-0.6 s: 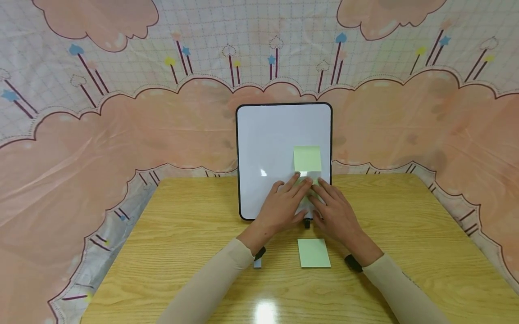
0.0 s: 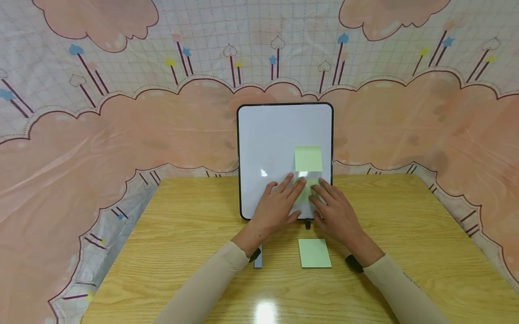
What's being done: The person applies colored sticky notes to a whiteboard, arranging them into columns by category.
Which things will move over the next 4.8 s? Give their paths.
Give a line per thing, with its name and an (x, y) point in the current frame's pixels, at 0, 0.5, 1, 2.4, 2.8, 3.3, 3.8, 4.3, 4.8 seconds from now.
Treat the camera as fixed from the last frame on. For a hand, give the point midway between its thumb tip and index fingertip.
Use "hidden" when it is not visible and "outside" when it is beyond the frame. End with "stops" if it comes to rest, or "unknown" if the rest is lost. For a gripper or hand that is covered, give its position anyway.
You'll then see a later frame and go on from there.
left hand: (297, 196) (293, 197) (293, 201) (274, 220) (268, 226) (258, 233) (252, 241) (249, 247) (249, 253)
right hand: (307, 204) (307, 203) (307, 205) (298, 217) (294, 221) (285, 226) (277, 230) (271, 234) (264, 242)

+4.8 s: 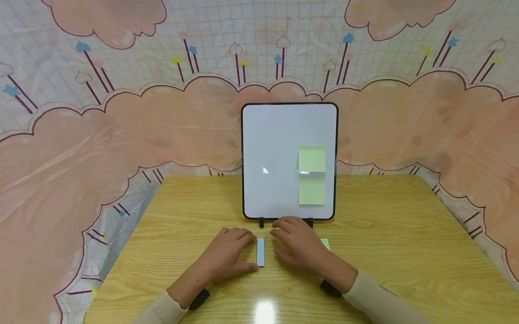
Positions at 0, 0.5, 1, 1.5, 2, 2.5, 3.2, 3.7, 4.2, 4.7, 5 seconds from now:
narrow blue sticky note: (260, 253) (260, 253) (260, 253) (260, 253) (260, 253) (260, 253) (261, 253) (262, 250) (261, 247) (259, 243) (259, 240)
left hand: (253, 252) (253, 253) (254, 253) (254, 252) (254, 251) (253, 249) (251, 256) (255, 263) stops
right hand: (267, 241) (262, 251) (257, 259) (257, 259) (257, 259) (256, 255) (260, 247) (259, 243) (258, 242) (256, 239) (255, 238)

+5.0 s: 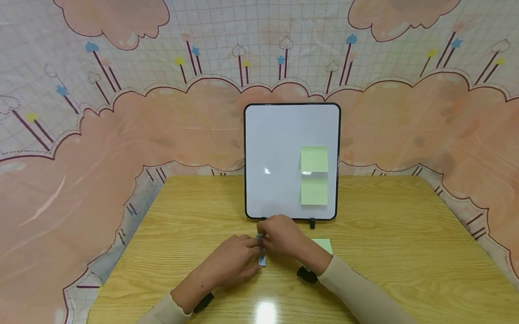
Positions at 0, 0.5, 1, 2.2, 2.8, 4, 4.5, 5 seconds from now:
narrow blue sticky note: (261, 239) (260, 236) (261, 234) (261, 210) (261, 198) (269, 179) (270, 170) (272, 162)
right hand: (257, 237) (256, 234) (257, 231) (257, 212) (260, 200) (268, 184) (269, 177) (270, 168)

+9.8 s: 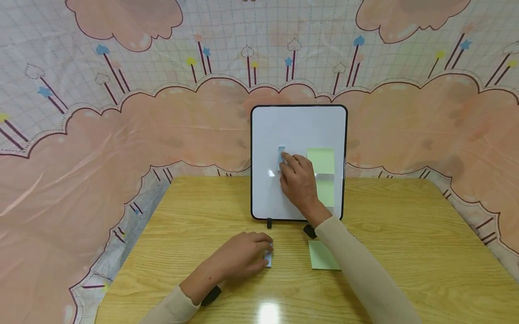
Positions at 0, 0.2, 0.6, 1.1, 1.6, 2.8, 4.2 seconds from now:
left hand: (265, 256) (266, 249) (267, 233) (267, 212) (271, 189) (276, 165) (275, 160)

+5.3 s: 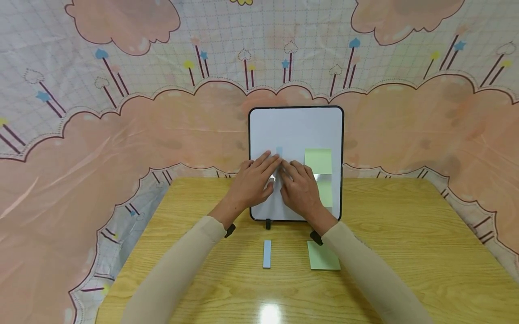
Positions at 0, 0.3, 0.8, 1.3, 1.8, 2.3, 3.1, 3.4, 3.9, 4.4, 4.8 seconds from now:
left hand: (271, 170) (271, 173) (272, 179) (270, 191) (266, 204) (266, 218) (264, 237) (263, 245) (261, 253) stops
right hand: (277, 174) (276, 177) (276, 182) (278, 191) (276, 200) (273, 208) (269, 224) (268, 230) (267, 241) (267, 247) (267, 250)

